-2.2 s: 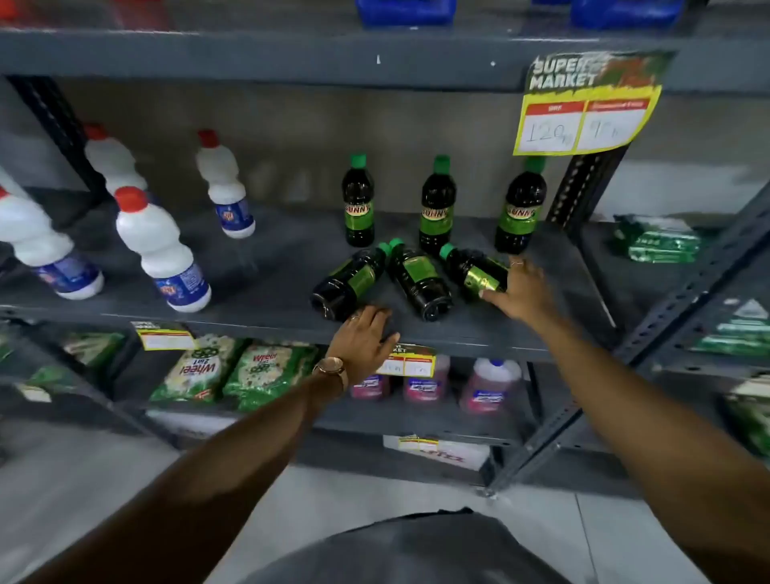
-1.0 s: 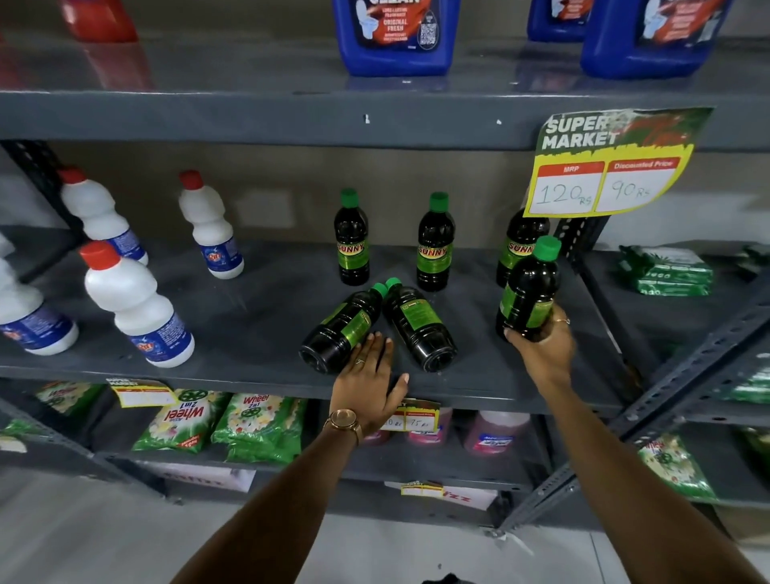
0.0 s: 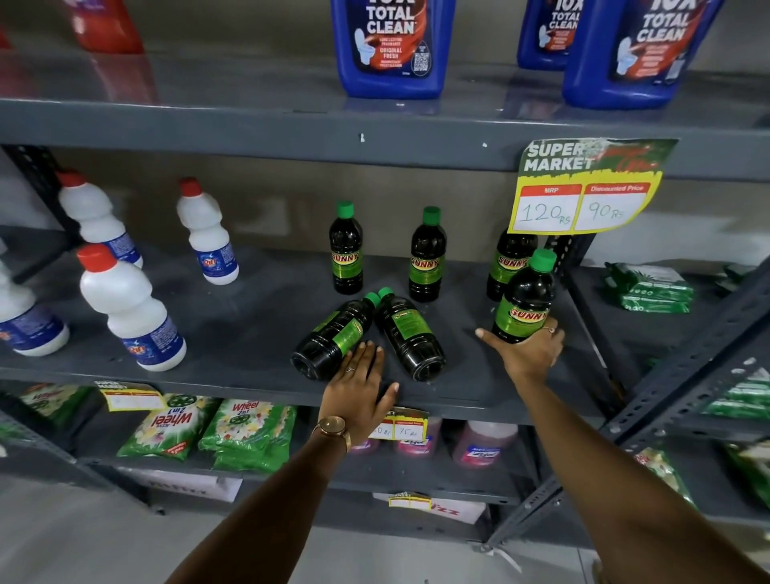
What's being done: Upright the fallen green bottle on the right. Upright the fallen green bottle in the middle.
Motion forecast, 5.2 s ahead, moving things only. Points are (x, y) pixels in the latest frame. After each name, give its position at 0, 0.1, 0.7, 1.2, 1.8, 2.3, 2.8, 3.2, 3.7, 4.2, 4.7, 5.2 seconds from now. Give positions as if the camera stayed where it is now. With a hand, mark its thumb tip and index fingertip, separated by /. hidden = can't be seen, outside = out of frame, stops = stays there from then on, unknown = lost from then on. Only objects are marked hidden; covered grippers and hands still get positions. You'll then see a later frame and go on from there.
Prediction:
dark bottle with green cap and label: (525, 302) (525, 303) (536, 348) (539, 359) (546, 359) stops
dark bottle with green cap and label: (411, 335) (411, 335) (411, 335) (411, 335) (411, 335) (408, 335) (434, 298) (433, 299) (432, 302) (432, 321) (437, 347) (435, 347)
left hand: (394, 382)/(377, 347) (394, 383)/(376, 350) (395, 385)/(376, 351) (396, 384)/(374, 349) (367, 389)/(358, 345) (283, 341)/(272, 313) stops
right hand: (478, 332)/(535, 319) (486, 342)/(527, 319) (501, 391)/(530, 366) (509, 415)/(533, 382) (533, 427)/(555, 416) (381, 345)/(410, 337) (385, 313)/(447, 294) (397, 324)/(443, 308) (389, 333)/(441, 308) (401, 369)/(428, 341) (409, 404)/(432, 367) (407, 404)/(435, 362)

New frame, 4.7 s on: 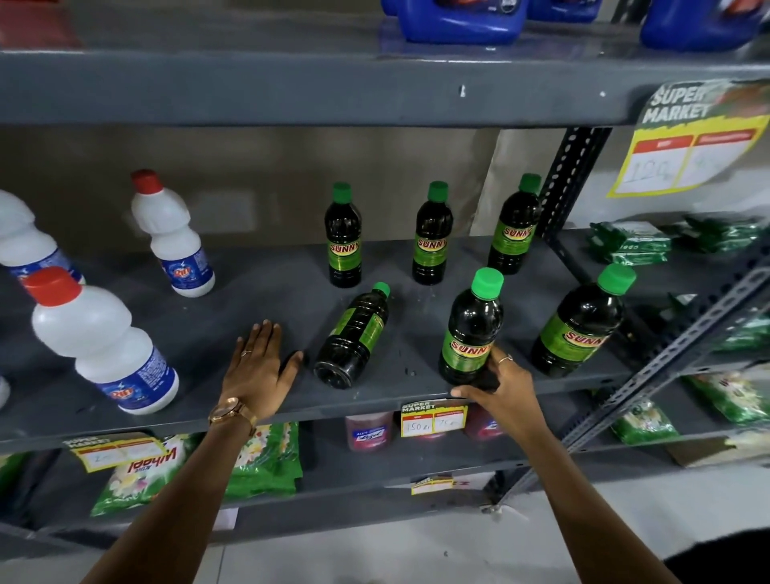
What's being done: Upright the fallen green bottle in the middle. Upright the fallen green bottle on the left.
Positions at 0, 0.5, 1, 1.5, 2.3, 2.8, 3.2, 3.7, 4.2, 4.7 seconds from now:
dark bottle with green cap and label: (354, 335) (354, 335) (354, 335) (361, 302) (358, 286) (355, 287) (356, 303) (360, 345) (353, 343) (348, 344)
left hand: (296, 352)/(272, 323) (295, 352)/(273, 322) (296, 351)/(272, 322) (297, 349)/(273, 320) (295, 349)/(273, 319) (295, 349)/(273, 320) (294, 350)/(273, 320) (295, 351)/(274, 321) (294, 352)/(275, 323) (446, 452)/(416, 393)
right hand: (450, 394)/(466, 352) (451, 395)/(469, 346) (333, 326)/(360, 353) (330, 331)/(366, 313) (316, 325)/(359, 295) (315, 333)/(361, 297) (334, 357)/(357, 318) (344, 412)/(366, 362) (338, 411)/(364, 362) (522, 399)/(557, 388)

